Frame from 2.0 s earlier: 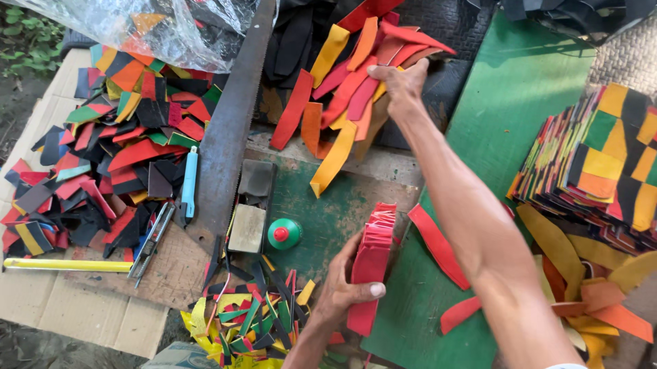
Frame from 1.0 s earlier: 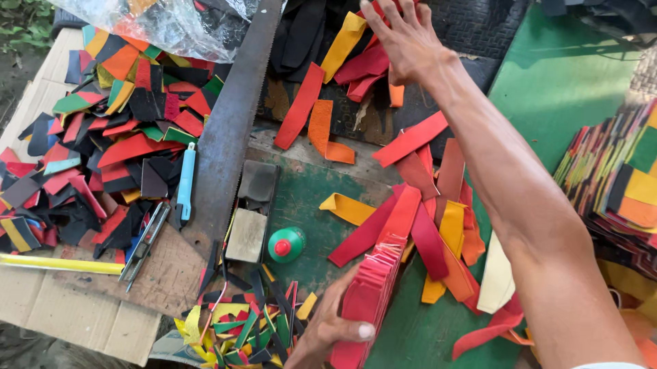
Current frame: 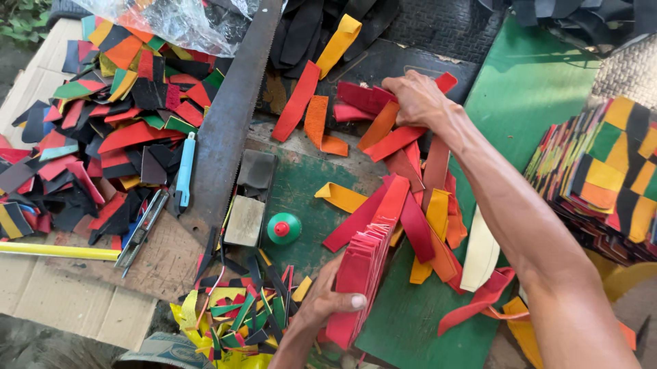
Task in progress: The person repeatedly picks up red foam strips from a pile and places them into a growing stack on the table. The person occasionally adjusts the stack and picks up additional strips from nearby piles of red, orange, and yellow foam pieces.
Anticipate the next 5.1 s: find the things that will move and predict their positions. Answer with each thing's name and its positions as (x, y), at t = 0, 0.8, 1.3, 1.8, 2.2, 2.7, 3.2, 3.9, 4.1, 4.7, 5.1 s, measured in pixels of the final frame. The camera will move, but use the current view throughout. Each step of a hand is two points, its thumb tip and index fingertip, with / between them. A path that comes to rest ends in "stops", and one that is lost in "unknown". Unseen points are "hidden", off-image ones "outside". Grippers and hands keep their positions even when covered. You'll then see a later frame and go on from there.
stack of red foam strips: (359, 282) (363, 281) (358, 277) (360, 275) (355, 293) (327, 320) (428, 365) (438, 317) (435, 320) (436, 335) (440, 332)
curved red foam strip: (476, 302) (476, 302) (476, 302) (476, 302) (476, 302) (476, 302) (476, 302) (476, 302) (469, 284) (473, 304) (455, 287)
bunch of crimson and red foam strips: (385, 106) (433, 215) (433, 215) (433, 215) (433, 215) (433, 215) (433, 215) (433, 215) hidden hidden hidden
small bunch of orange, red and yellow foam strips: (308, 111) (308, 111) (306, 130) (333, 49) (433, 95) (448, 189) (448, 189) (448, 189) (448, 189) (448, 189) hidden
left hand: (359, 304)/(374, 244) (361, 303)/(377, 244) (356, 301)/(372, 244) (357, 298)/(374, 245) (349, 320)/(364, 269) (320, 360)/(326, 291) outside/(426, 317) (422, 337)/(459, 292) (420, 341)/(459, 294) (414, 353)/(462, 315) (411, 353)/(467, 315)
right hand: (397, 114)/(388, 92) (371, 124)/(343, 92) (328, 115)/(313, 113) (355, 38)/(354, 36) (448, 82)/(448, 91) (473, 339)/(487, 294) (580, 320)/(580, 306) (523, 288)/(523, 280) (490, 272)/(495, 260) (442, 274)/(451, 268) (441, 272)/(439, 265)

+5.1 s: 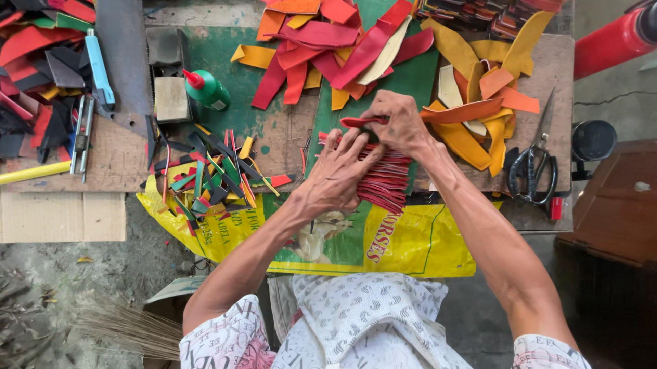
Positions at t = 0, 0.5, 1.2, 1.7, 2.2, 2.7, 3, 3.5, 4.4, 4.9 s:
stack of red foam strips: (368, 170) (367, 174) (367, 176) (366, 177) (367, 174) (371, 162) (373, 159) (378, 162) (368, 151) (369, 165)
curved red foam strip: (365, 122) (384, 124) (364, 134) (347, 133) (360, 134) (366, 129) (376, 129) hidden hidden hidden
crimson foam strip: (358, 57) (358, 57) (358, 57) (358, 57) (358, 57) (358, 57) (358, 57) (358, 57) (375, 62) (389, 64)
left hand: (351, 198)/(384, 145) (351, 196)/(385, 143) (357, 196)/(374, 140) (353, 197)/(367, 141) (359, 194)/(364, 139) (368, 185)/(365, 131) (342, 192)/(351, 133) (361, 187)/(358, 124) (360, 182)/(370, 116) (356, 192)/(368, 130)
right hand: (366, 125)/(362, 117) (392, 132)/(389, 117) (401, 140)/(367, 136) (374, 134)/(355, 128) (394, 155)/(376, 143) (388, 205)/(389, 131) (397, 188)/(395, 128) (383, 194)/(394, 132) (372, 71)/(394, 52) (411, 79)/(400, 65)

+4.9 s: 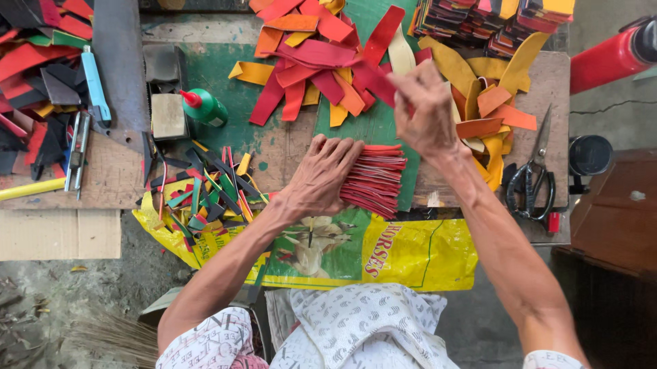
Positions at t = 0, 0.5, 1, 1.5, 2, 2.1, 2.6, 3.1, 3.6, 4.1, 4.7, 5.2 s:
crimson foam strip: (378, 82) (351, 139) hidden hidden hidden hidden hidden hidden hidden hidden hidden hidden
crimson foam strip: (419, 57) (419, 57) (399, 78) (388, 103) (363, 97) (360, 110) (360, 145) (374, 139) (376, 145) (386, 151) hidden hidden
bright red foam strip: (380, 41) (380, 41) (380, 41) (380, 41) (380, 41) (380, 41) (380, 41) (381, 49) (407, 64) (451, 72) (373, 135) (370, 142)
right hand: (402, 93)/(391, 79) (374, 142)/(357, 139) (390, 77)/(384, 74) (393, 96)/(402, 86) (389, 105)/(395, 104) (385, 111)/(390, 109) (403, 145)/(378, 145) (386, 73)/(374, 53) (411, 70)/(414, 41) (438, 71)/(448, 59) (392, 134)/(391, 113) (396, 142)/(375, 136)

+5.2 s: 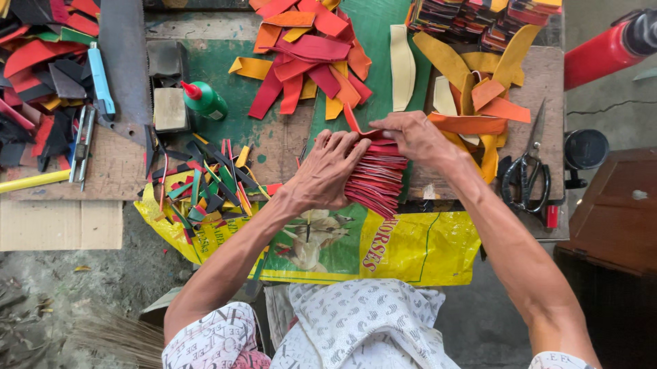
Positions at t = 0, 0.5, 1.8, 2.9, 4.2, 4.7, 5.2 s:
brown foam strip: (359, 62) (359, 62) (367, 58) (373, 86) stops
red foam strip: hidden hidden hidden (453, 108) (380, 101) (370, 133) hidden
long orange foam strip: (467, 124) (467, 124) (467, 124) (477, 125) (442, 128) stops
right hand: (393, 134)/(371, 129) (382, 163)/(375, 132) (372, 70)/(379, 56) (496, 137)/(503, 120) (407, 115)/(390, 107) (397, 137)/(376, 132) (365, 105)/(372, 92)

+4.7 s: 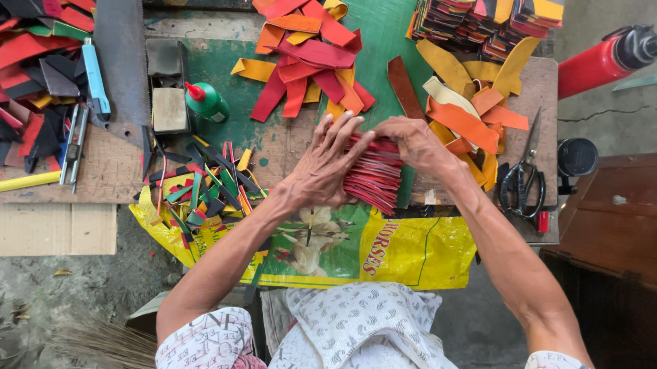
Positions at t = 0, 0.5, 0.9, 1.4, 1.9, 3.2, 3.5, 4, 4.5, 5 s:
brown foam strip: (404, 87) (404, 87) (404, 87) (404, 87) (392, 89) (586, 138) (586, 138) (577, 141) (572, 143) outside
pinkish red foam strip: (363, 96) (358, 98) (432, 40) (350, 125) (370, 135) (390, 137) (392, 137) (389, 135) hidden hidden
mustard foam strip: (514, 67) (514, 67) (514, 67) (514, 67) (514, 67) (514, 67) (514, 67) (538, 82) (467, 101) (467, 101)
right hand: (395, 139)/(374, 134) (362, 108)/(369, 95) (444, 32)/(441, 23) (382, 128)/(368, 121) (396, 108)/(409, 83) (433, 164)/(435, 127) (437, 157)/(449, 126) (540, 97)/(544, 84) (560, 140)/(597, 129) (632, 119)/outside

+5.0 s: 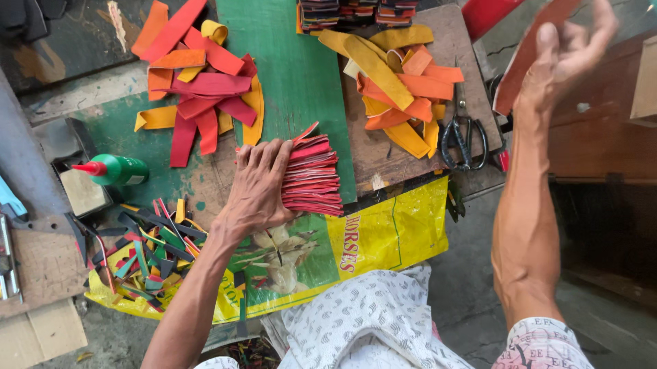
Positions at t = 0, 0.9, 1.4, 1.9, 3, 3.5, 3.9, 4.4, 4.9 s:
stack of red foam strips: (294, 175) (283, 188) (277, 188) (277, 189) (279, 188) (282, 188) (285, 188) stops
brown foam strip: (532, 53) (358, 101) (333, 107) stops
yellow foam strip: (253, 111) (253, 111) (253, 118) (342, 83) (363, 137) stops
coral red foam strip: (198, 106) (198, 106) (198, 106) (198, 106) (303, 98) (309, 89) (311, 83) (296, 128) (282, 94)
left hand: (299, 214)/(287, 143) (287, 216)/(275, 152) (279, 219)/(268, 152) (277, 214)/(266, 152) (282, 215)/(269, 152) (287, 213)/(272, 151) (285, 214)/(274, 152) stops
right hand: (532, 33)/(584, 5) (417, 122)/(423, 96) (255, 109)/(256, 59) (329, 76)/(326, 37) (321, 103)/(322, 74) (329, 82)/(333, 70) (333, 61)/(333, 62) (319, 130)/(303, 125) (295, 95)/(288, 92)

